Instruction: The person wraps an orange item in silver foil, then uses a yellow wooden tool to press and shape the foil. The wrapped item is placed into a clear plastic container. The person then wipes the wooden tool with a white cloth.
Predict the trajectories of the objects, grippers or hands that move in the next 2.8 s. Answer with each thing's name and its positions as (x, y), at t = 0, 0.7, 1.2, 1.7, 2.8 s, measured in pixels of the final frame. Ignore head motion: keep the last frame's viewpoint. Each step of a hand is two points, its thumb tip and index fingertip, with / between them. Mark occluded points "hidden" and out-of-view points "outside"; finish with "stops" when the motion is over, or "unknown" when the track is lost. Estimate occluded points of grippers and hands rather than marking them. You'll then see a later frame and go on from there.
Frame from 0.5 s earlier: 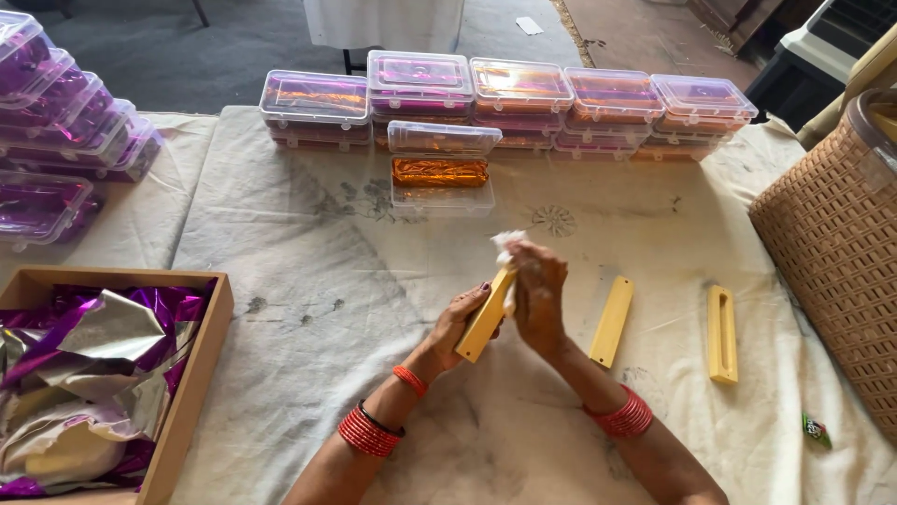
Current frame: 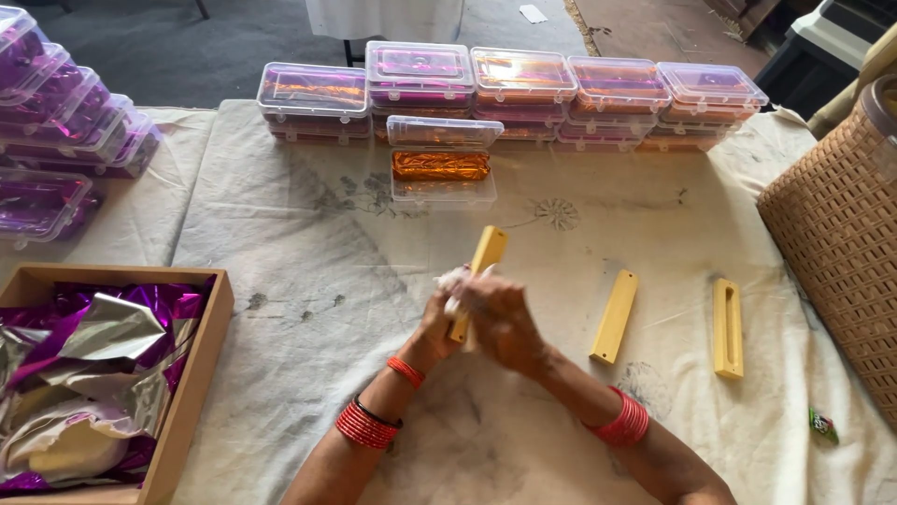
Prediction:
yellow wooden block: (476, 282) (470, 284) (476, 291) (481, 318) (480, 288)
white cloth: (457, 286) (458, 311) (464, 299) (492, 261) (457, 320)
left hand: (462, 268)/(484, 278) (455, 273)/(477, 293) (465, 273)/(493, 270) (445, 265)/(478, 256) (468, 271)/(487, 275)
right hand: (473, 306)/(461, 286) (465, 332)/(445, 315) (477, 316)/(455, 300) (494, 290)/(485, 267) (472, 326)/(456, 312)

